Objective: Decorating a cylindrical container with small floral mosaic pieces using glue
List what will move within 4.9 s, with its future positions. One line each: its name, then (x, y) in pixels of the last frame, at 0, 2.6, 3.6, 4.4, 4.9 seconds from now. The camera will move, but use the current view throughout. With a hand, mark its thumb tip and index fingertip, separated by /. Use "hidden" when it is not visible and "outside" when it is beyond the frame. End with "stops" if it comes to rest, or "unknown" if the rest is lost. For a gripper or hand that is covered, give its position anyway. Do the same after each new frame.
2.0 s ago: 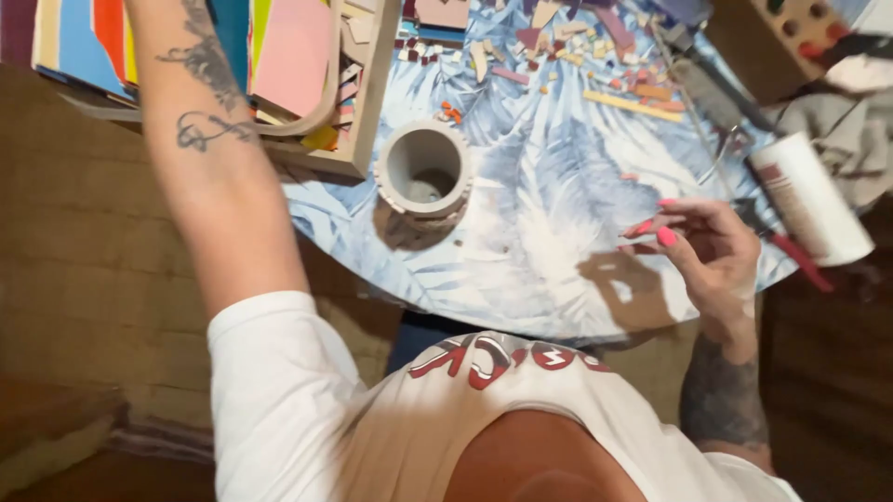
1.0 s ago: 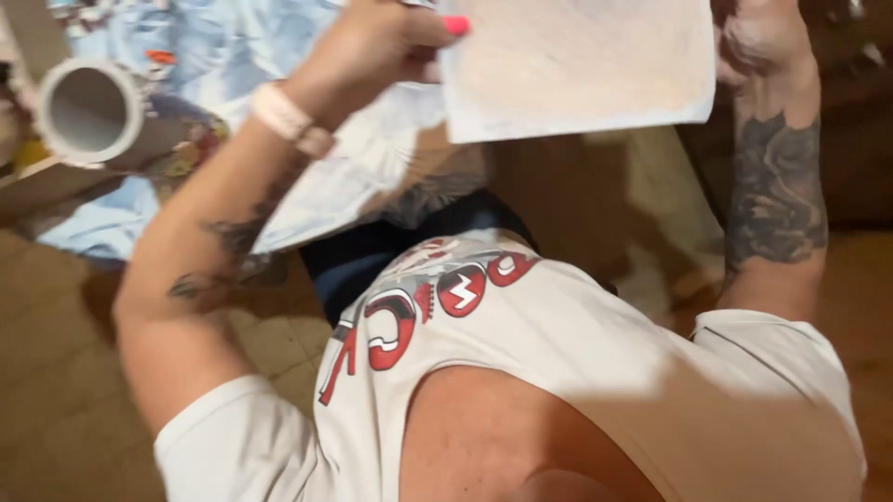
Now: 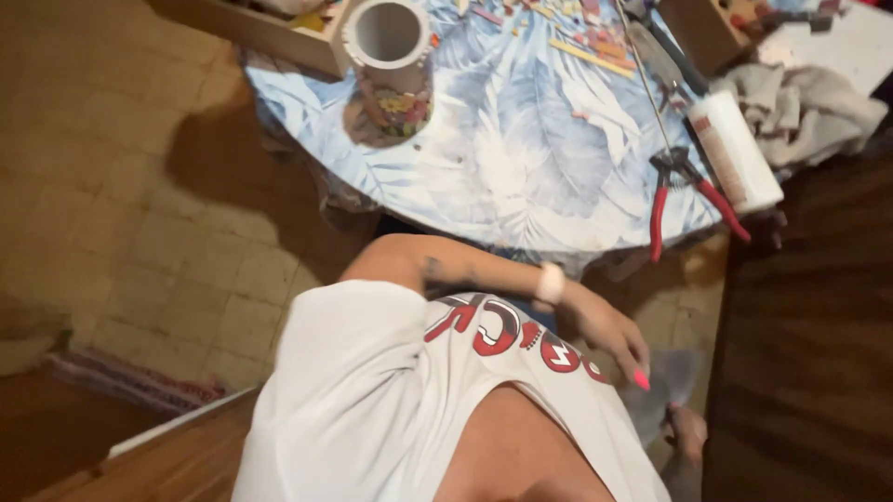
worn square sandpaper sheet: (661, 390) (515, 153) (513, 167) stops
tiny pale mosaic piece: hidden hidden (522, 202) (533, 222) hidden
left hand: (642, 383)/(635, 380) (504, 207)/(515, 207) (522, 220)/(525, 195) (525, 228)/(529, 219) (529, 271)/(526, 212)
right hand: (668, 394)/(674, 405) (604, 129)/(609, 150) (524, 202)/(517, 217) (538, 223)/(528, 255) (563, 214)/(575, 230)

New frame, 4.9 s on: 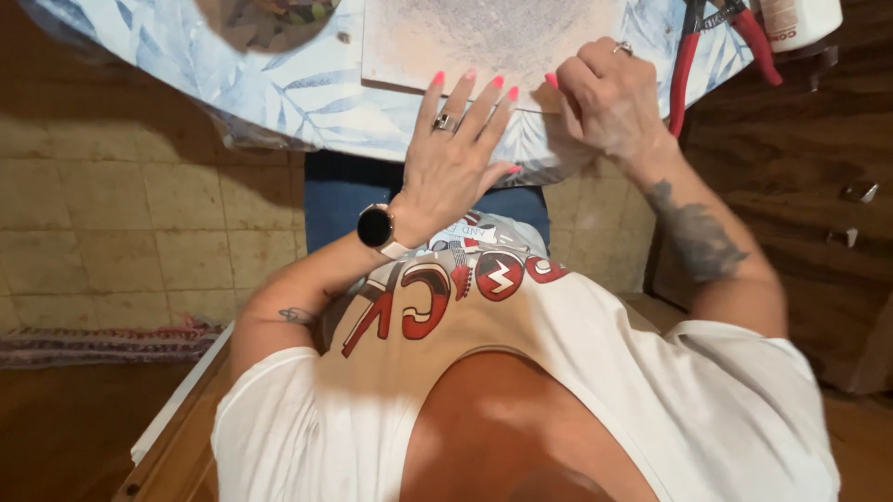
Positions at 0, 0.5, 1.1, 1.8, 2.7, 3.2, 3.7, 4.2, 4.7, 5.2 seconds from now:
left hand: (522, 171)/(514, 96) (522, 193)/(504, 102) (523, 194)/(504, 101) (525, 194)/(503, 101) (518, 124)/(525, 101) (524, 131)/(519, 94) (522, 184)/(494, 105) (521, 192)/(496, 105) (530, 137)/(514, 90) (518, 115)/(524, 86)
right hand: (557, 83)/(572, 102) (433, 20)/(456, 23) (435, 25)/(459, 23) (519, 70)/(524, 70) (541, 100)/(546, 140) (549, 90)/(555, 111) unknown

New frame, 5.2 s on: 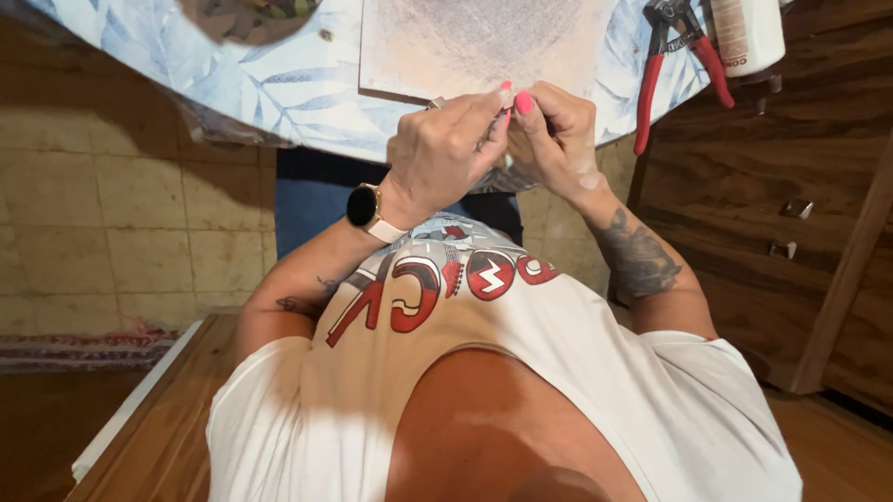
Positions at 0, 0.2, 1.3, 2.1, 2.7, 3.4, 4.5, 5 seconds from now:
tiny pale mosaic piece: (512, 103) (513, 101) hidden hidden hidden (504, 121) (497, 116) (499, 106)
left hand: (503, 115)/(510, 87) (502, 116)/(508, 91) (489, 188)/(468, 109) (483, 183)/(464, 109) (480, 183)/(462, 111) (486, 138)/(501, 97) (488, 130)/(491, 107) (480, 151)/(462, 104)
right hand: (520, 99)/(519, 125) (520, 98)/(525, 132) (479, 68)/(503, 80) (411, 45)/(444, 56) (413, 62)/(440, 64) (515, 121)/(517, 136) (503, 110)/(517, 139) (519, 96)/(536, 108)

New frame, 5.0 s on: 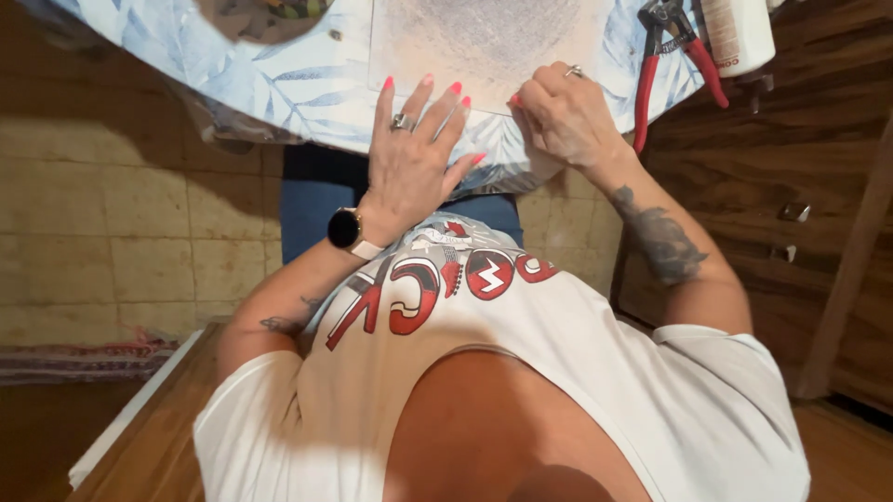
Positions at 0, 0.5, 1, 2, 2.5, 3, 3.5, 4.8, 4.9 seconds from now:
tiny pale mosaic piece: (503, 105) (504, 96) (506, 87) hidden hidden hidden (494, 91) hidden hidden
left hand: (484, 151)/(467, 106) (488, 173)/(465, 103) (494, 115)/(500, 81) (485, 171)/(458, 107) (484, 182)/(456, 106) (487, 185)/(455, 105) (474, 117)/(478, 75) (485, 163)/(465, 106) (488, 166)/(464, 107)
right hand: (521, 100)/(537, 111) (442, 40)/(456, 36) (510, 85)/(524, 108) (476, 80)/(480, 87) (518, 115)/(509, 98) (510, 89)/(499, 83) (502, 91)/(510, 100) (457, 56)/(464, 63) (415, 11)/(433, 24)

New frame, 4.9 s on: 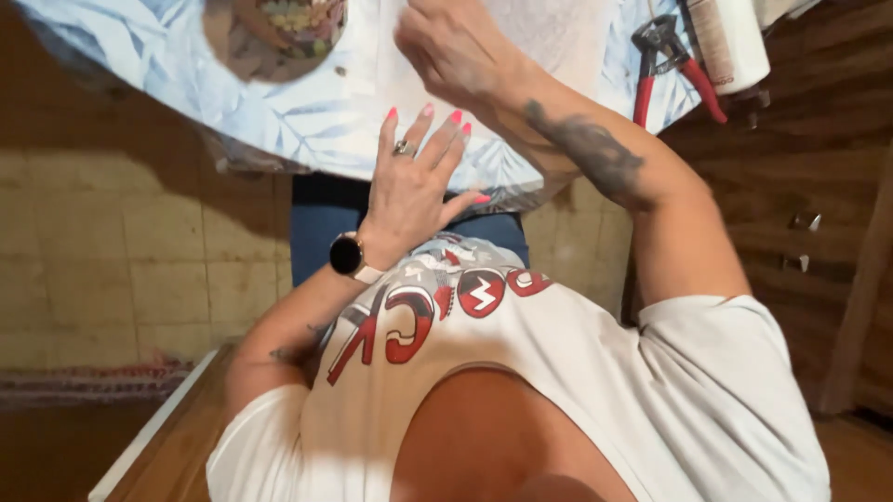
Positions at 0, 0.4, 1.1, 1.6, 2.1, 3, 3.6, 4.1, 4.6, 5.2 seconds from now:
tiny pale mosaic piece: hidden hidden (493, 117) hidden hidden (497, 134) hidden hidden hidden (503, 141)
left hand: (487, 191)/(462, 136) (489, 172)/(470, 119) (488, 130)/(493, 109) (484, 160)/(477, 127) (481, 189)/(459, 138) (487, 146)/(496, 121) (499, 192)/(483, 137) (495, 208)/(478, 137) (489, 214)/(475, 142) (492, 155)/(502, 111)
right hand: (413, 49)/(431, 60) (553, 110)/(560, 103) (500, 113)/(492, 131) (531, 115)/(541, 128) unknown

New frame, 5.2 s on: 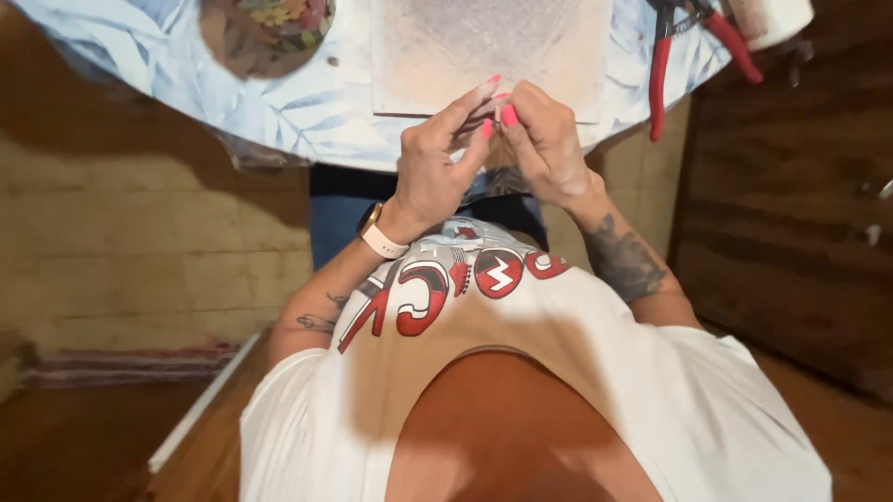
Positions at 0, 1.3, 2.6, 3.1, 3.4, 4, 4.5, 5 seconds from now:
floral mosaic cylindrical container: (283, 17) (283, 17) (283, 17) (283, 17) outside outside outside outside
left hand: (488, 129)/(493, 81) (480, 126)/(487, 103) (421, 127)/(424, 105) (265, 52)/outside (302, 32)/outside (264, 1)/outside outside outside/(254, 5)
right hand: (507, 110)/(508, 126) (505, 104)/(505, 127) (495, 91)/(494, 103) outside (320, 22)/outside outside (325, 62)/(358, 53) (337, 55)/(363, 60)

